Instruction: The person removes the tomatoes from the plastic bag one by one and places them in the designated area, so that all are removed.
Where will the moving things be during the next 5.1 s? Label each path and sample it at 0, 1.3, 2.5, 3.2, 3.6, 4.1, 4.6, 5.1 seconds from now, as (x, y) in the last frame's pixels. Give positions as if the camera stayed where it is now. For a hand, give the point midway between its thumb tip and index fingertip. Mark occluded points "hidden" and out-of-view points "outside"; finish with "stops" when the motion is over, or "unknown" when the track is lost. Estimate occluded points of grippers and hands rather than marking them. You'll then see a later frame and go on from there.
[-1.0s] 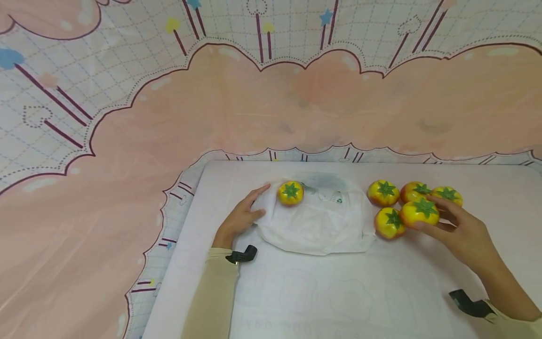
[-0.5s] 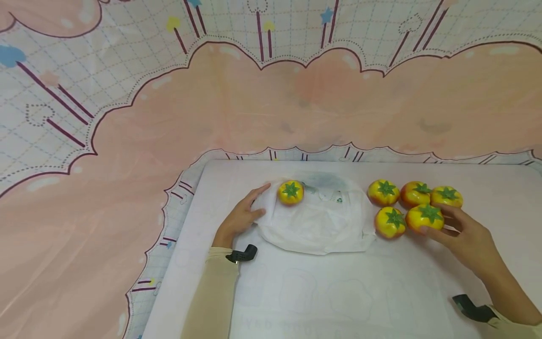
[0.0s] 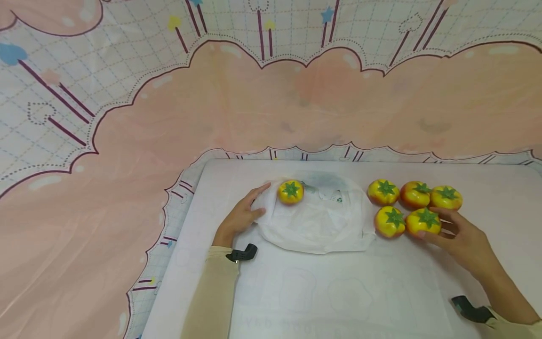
right hand: (419, 219) (418, 219) (366, 187) (326, 180) (307, 180) (291, 184) (283, 187) (282, 190)

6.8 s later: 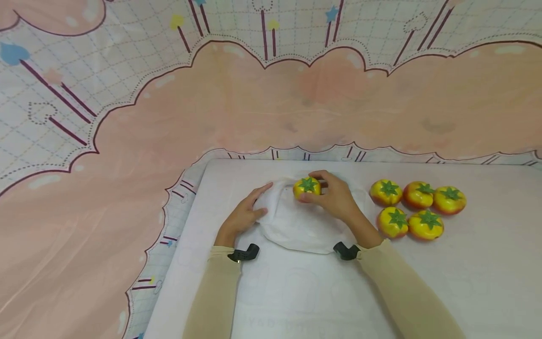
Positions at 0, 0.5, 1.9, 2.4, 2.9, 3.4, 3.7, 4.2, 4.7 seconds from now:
yellow-red tomato with green top: (307, 189) (319, 187) (377, 189) (411, 195) (444, 202) (468, 213) (471, 219) (466, 225) (463, 225)
right hand: (299, 185) (311, 183) (371, 183) (405, 190) (437, 196) (466, 207) (470, 213) (464, 220) (460, 221)

